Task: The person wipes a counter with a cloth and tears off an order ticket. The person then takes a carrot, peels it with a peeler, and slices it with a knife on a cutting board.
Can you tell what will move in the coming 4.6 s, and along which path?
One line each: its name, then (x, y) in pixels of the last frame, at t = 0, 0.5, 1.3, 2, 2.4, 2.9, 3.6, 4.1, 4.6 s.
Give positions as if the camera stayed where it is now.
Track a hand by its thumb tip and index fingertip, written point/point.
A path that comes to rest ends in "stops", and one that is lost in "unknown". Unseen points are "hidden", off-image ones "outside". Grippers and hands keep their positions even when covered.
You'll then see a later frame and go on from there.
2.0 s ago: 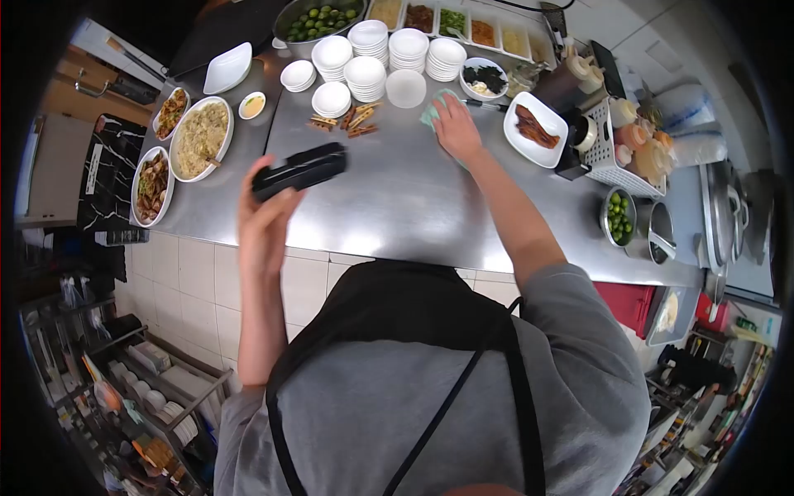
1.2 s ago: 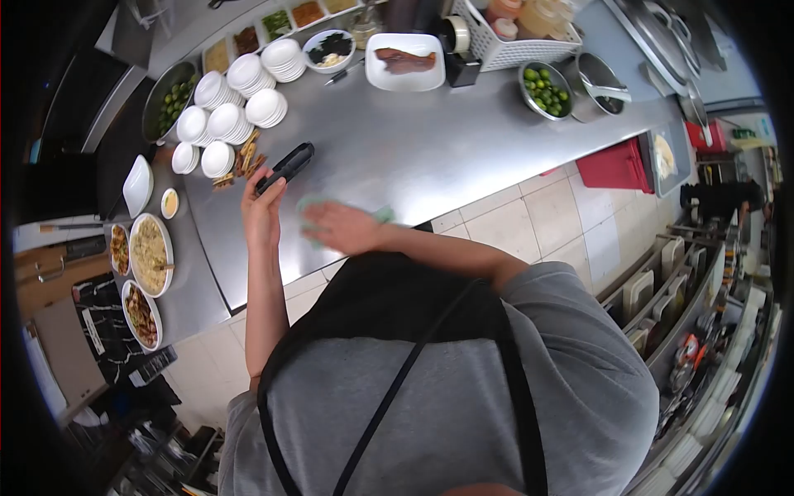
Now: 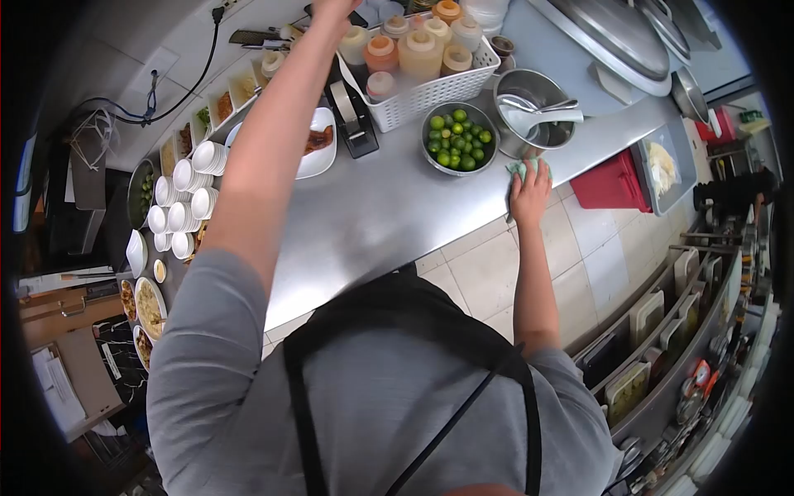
green wiping cloth: (525, 171) (399, 212) (228, 358) (226, 304) (247, 283) stops
left hand: outside (267, 142)/(268, 129) (250, 417)/(247, 411) (257, 384)/(251, 372) (297, 395)/(295, 394) (296, 389)/(296, 389) (305, 398)/(307, 399) (296, 394)/(298, 394) (297, 393)/(299, 393)
right hand: (517, 175)/(528, 159) (388, 242)/(377, 214) (230, 367)/(219, 369) (198, 325)/(205, 305) (56, 220)/(57, 185) unknown

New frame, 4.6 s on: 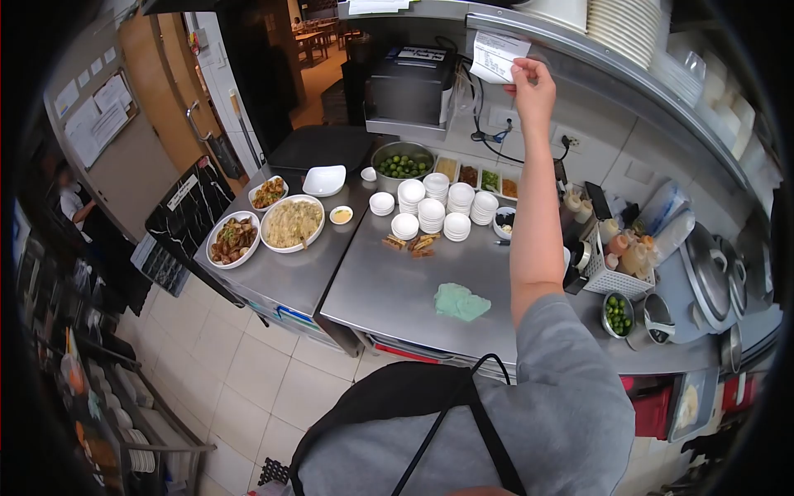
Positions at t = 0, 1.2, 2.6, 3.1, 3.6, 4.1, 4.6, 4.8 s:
white order ticket: (499, 58) (391, 302) (393, 301) (401, 291) (507, 78) (497, 90) (504, 73) (500, 58)
left hand: (328, 413)/(326, 415) (392, 320)/(384, 298) (394, 321)/(385, 298) (391, 327)/(380, 302) (336, 403)/(329, 395) (337, 426)/(332, 421) (339, 425)/(335, 421) (338, 431)/(334, 428)
right hand: (514, 67)/(514, 62) (410, 302)/(401, 300) (421, 303)/(411, 299) (418, 296)/(407, 292) (527, 97)/(523, 75) (517, 96)/(512, 74) (523, 93)/(518, 68) (524, 67)/(521, 42)

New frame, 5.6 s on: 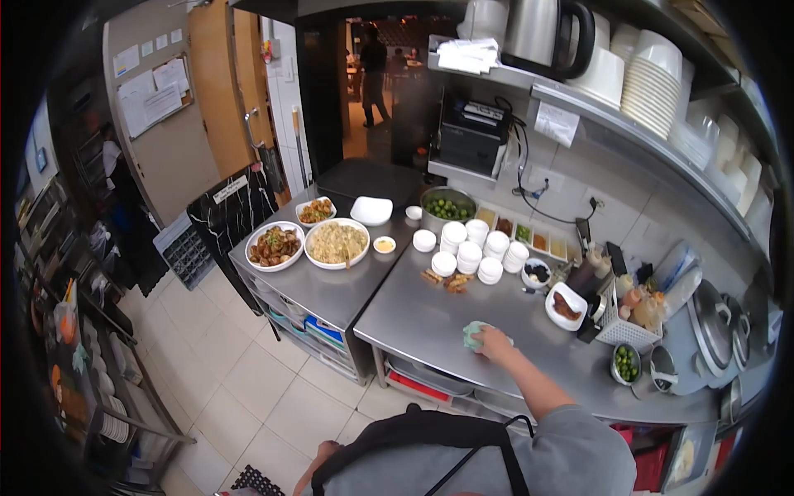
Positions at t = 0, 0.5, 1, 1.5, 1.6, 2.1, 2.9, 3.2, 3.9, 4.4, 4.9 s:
green wiping cloth: (478, 336) (452, 344) (562, 365) (636, 441) (659, 427) (615, 409) (568, 365) (500, 348) (485, 307) (485, 307) hidden
left hand: (343, 449)/(341, 446) (342, 447)/(341, 444) (372, 436)/(371, 433) (419, 424)/(418, 421) (425, 423)/(424, 420) (453, 422)/(452, 419) (431, 440)/(421, 438) (404, 469)/(395, 471) (342, 461)/(333, 461) outside (283, 471)/(286, 474)
right hand: (478, 343)/(475, 337) (442, 357)/(440, 337) (564, 375)/(568, 359) (649, 435)/(655, 432) (666, 425)/(670, 424) (614, 417)/(619, 406) (551, 384)/(566, 361) (492, 381)/(495, 352) (460, 318)/(475, 300) (356, 342)/(348, 331) (256, 319)/(255, 319)

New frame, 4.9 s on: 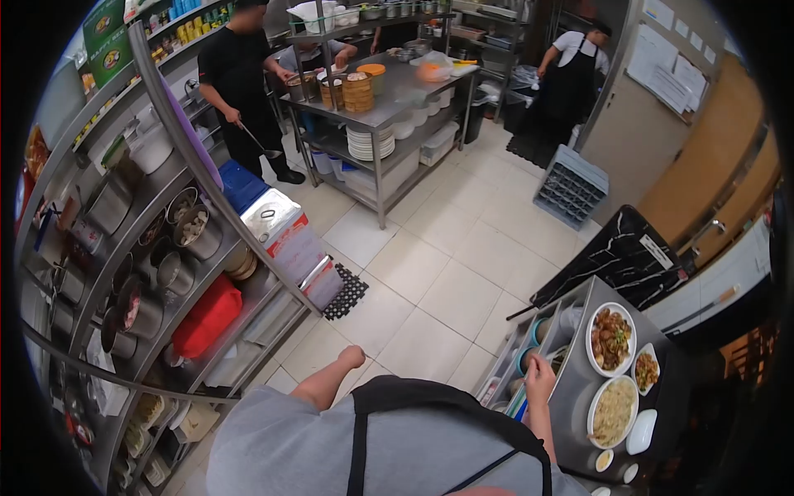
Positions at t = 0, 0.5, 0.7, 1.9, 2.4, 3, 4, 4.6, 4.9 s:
left hand: (362, 359)/(358, 359) (350, 311)/(348, 313) (373, 249)/(373, 252) (471, 107)/(472, 108) (467, 76)/(467, 76) (424, 65)/(416, 64) (422, 47)/(417, 47) (472, 51)/(468, 51) (470, 42)/(467, 42)
right hand: (536, 361)/(536, 357) (486, 244)/(485, 241) (501, 268)/(504, 269) (523, 180)/(524, 180) (534, 161)/(535, 162) (456, 63)/(455, 60) (455, 61)/(451, 60) (495, 62)/(493, 61) (507, 74)/(506, 73)

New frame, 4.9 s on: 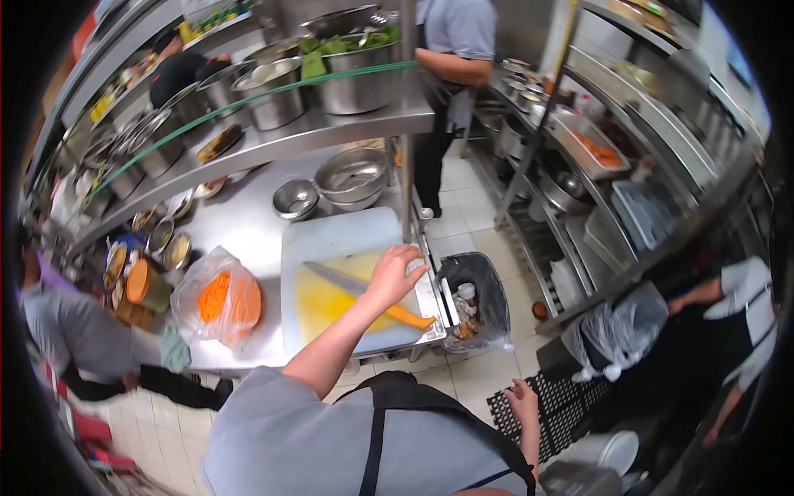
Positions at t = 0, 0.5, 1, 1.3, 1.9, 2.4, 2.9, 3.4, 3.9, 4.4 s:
knife with yellow-orange handle: (370, 298) (370, 298) (370, 298) (370, 298) (370, 298) (370, 298) (370, 298) (358, 291) (399, 291) (401, 293)
large whole carrot: hidden hidden hidden hidden (607, 160) (607, 150) (459, 265) (321, 356) (350, 307) (359, 295)
left hand: (425, 268)/(420, 258) (425, 159)/(405, 146) (381, 160)/(372, 162) (369, 164)/(364, 168) (367, 165)/(355, 167) (386, 172)/(365, 170) (439, 250)/(441, 245) (312, 341)/(309, 334) (363, 312)/(346, 296) (373, 290)/(358, 282)
right hand: (505, 394)/(514, 382) (516, 295)/(517, 280) (603, 172)/(609, 162) (599, 164)/(602, 168) (601, 153)/(603, 151) (622, 152)/(614, 149) (484, 294)/(478, 264) (370, 316)/(364, 286) (408, 306)/(410, 294) (424, 312)/(427, 303)

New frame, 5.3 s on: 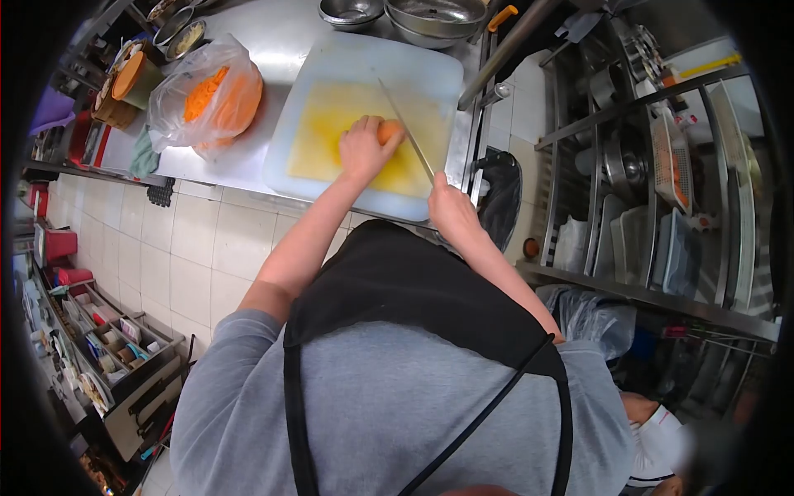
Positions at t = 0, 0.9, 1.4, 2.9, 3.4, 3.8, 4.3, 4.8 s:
knife with yellow-orange handle: (416, 148) (412, 141) (406, 137) (372, 146) stops
large whole carrot: (378, 134) (381, 129) (363, 142) (325, 135) (337, 140) (337, 141) (364, 149) (334, 133)
small carrot end piece: hidden (417, 134) (417, 134) hidden (418, 145) (550, 182) hidden hidden
left hand: (401, 133)/(381, 123) (392, 140)/(382, 112) (364, 160)/(352, 135) (327, 147)/(314, 132) (342, 155)/(324, 136) (340, 155)/(325, 136) (347, 145)/(355, 145) (339, 142)/(327, 136)
right hand: (437, 193)/(443, 189) (430, 173)/(432, 167) (429, 179)/(435, 173) (394, 146)/(383, 132) (422, 147)/(415, 135) (541, 181)/(549, 167) (456, 138)/(459, 136) (426, 148)/(430, 142)

